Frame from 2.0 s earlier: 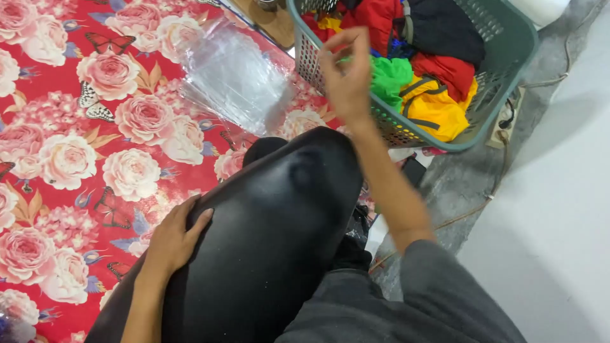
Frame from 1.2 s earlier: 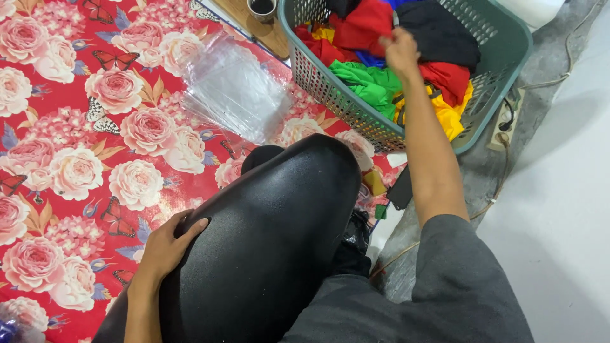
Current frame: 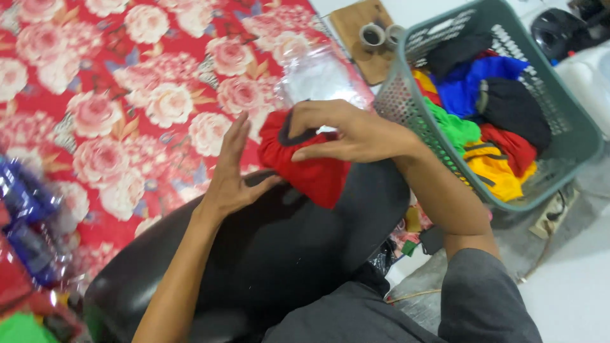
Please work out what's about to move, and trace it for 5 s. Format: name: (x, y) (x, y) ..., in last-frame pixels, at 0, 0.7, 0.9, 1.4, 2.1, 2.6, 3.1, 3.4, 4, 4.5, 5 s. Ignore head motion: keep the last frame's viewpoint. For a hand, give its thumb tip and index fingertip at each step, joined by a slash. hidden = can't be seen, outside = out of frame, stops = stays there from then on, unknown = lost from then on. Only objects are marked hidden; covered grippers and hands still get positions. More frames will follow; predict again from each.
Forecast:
red fabric seat cover with black elastic trim: (307, 162) (187, 189) (169, 182) (176, 238) (219, 235) (221, 268) (258, 232) (264, 225) (255, 244) stops
left hand: (281, 175)/(251, 120) (82, 195)/(86, 200) outside/(3, 240) (6, 273)/outside (51, 332)/outside outside (96, 335)/outside outside outside (251, 291)/(260, 298) (244, 293)/(249, 289)
right hand: (292, 155)/(286, 144) (243, 105)/(242, 95) (262, 97)/(256, 99) (326, 121)/(300, 121) (390, 152)/(400, 158) (387, 212)/(387, 218) (389, 165)/(428, 148) (429, 141)/(473, 146) (386, 227)/(386, 221) (348, 262)/(343, 252) (302, 273)/(302, 274)

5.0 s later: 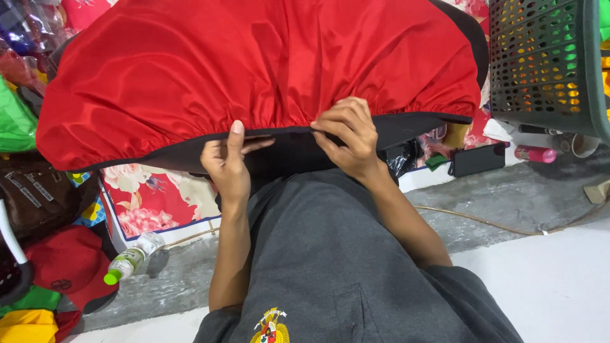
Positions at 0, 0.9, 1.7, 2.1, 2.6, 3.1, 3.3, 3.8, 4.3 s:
red fabric seat cover with black elastic trim: (262, 71) (277, 74) (268, 84) (268, 84) (266, 86) (268, 81) stops
left hand: (237, 129)/(244, 128) (290, 143)/(272, 130) (292, 148)/(295, 139) (298, 153)/(304, 133) (291, 145)/(298, 150) (293, 142)/(291, 136) (287, 138)/(275, 136) (289, 139)/(276, 137) (317, 155)/(301, 130)
right hand: (311, 126)/(310, 125) (323, 130)/(318, 131) (316, 138)/(312, 133) (322, 147)/(321, 153) (320, 147)/(320, 156) (327, 133)/(330, 142) (333, 128)/(337, 142) (334, 129)/(339, 141) (325, 135)/(333, 141)

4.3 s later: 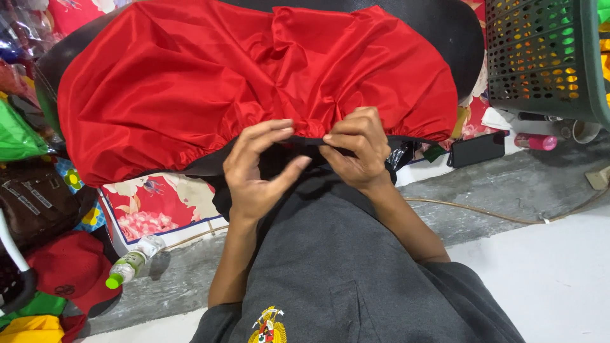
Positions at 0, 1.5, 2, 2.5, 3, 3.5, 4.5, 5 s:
left hand: (308, 154)/(290, 129) (301, 142)/(283, 125) (302, 140)/(284, 123) (309, 148)/(310, 133) (294, 142)/(295, 138) (277, 134)/(279, 140) (266, 135)/(269, 137) (286, 143)/(279, 145)
right hand: (317, 132)/(325, 138) (308, 145)/(309, 141) (310, 145)/(312, 140) (316, 135)/(314, 144) (319, 127)/(319, 125) (324, 138)/(325, 142) (351, 125)/(347, 126) (343, 118)/(351, 122)

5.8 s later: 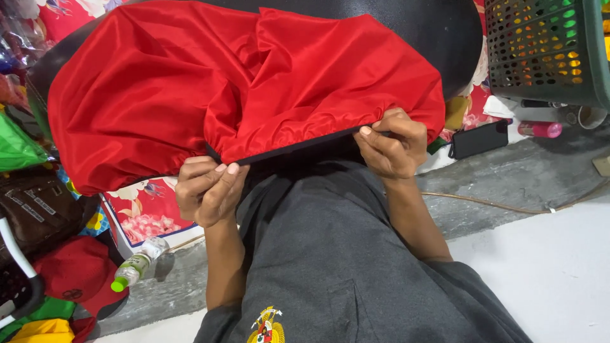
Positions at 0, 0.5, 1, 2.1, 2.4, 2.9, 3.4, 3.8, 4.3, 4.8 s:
left hand: (234, 158)/(237, 166) (272, 149)/(262, 134) (315, 123)/(320, 123) (253, 143)/(257, 150) (251, 141)/(255, 148) (274, 133)/(272, 137) (255, 128)/(258, 143) (277, 144)/(276, 143) (267, 138)/(266, 151) (331, 132)/(338, 133)
right hand: (364, 117)/(364, 131) (342, 106)/(338, 115) (329, 115)/(332, 124) (382, 121)/(384, 120) (381, 120)/(381, 119) (355, 118)/(351, 117) (363, 109)/(367, 127) (356, 117)/(352, 124) (356, 109)/(358, 117) (354, 123)/(363, 135)

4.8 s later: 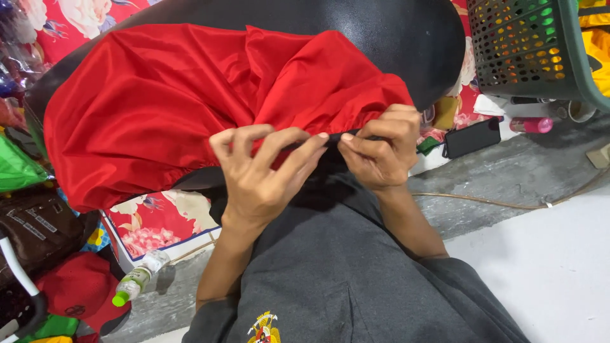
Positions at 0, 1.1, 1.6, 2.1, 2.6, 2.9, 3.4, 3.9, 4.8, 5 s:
red fabric seat cover with black elastic trim: (225, 100) (224, 101) (220, 102) (213, 102) (210, 103) (209, 103) (209, 104) (209, 107) stops
left hand: (314, 137)/(320, 138) (245, 151)/(250, 159) (234, 153)/(238, 163) (249, 146)/(252, 151) (235, 141)/(242, 158) (233, 141)/(241, 155) (275, 165)/(273, 159) (241, 156)/(247, 166) (266, 141)/(271, 158) (258, 148)/(260, 161)
right hand: (338, 127)/(348, 138) (357, 118)/(369, 120) (351, 121)/(365, 121) (329, 130)/(328, 130) (344, 111)/(340, 133) (346, 110)/(345, 132) (329, 142)/(328, 138) (332, 124)/(340, 137) (341, 123)/(349, 131) (342, 124)/(347, 131)

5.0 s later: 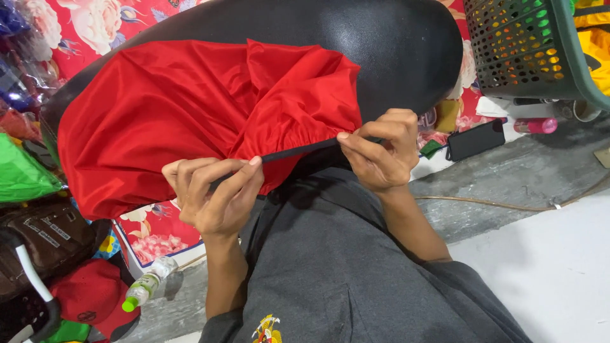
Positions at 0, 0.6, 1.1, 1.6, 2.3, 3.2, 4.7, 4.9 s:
red fabric seat cover with black elastic trim: (212, 114) (212, 115) (208, 115) (208, 115) (209, 115) (211, 116) (269, 121) (269, 121)
left hand: (255, 153)/(257, 166) (228, 157)/(228, 164) (261, 153)/(263, 148) (240, 144)/(247, 161) (245, 149)/(251, 156) (269, 165)/(257, 135) (222, 156)/(229, 163) (213, 157)/(221, 162)
right hand: (336, 129)/(341, 135) (343, 124)/(350, 127) (319, 138)/(319, 125) (329, 123)/(330, 140) (329, 124)/(329, 141) (330, 133)/(340, 138) (353, 120)/(350, 122) (361, 112)/(358, 114)

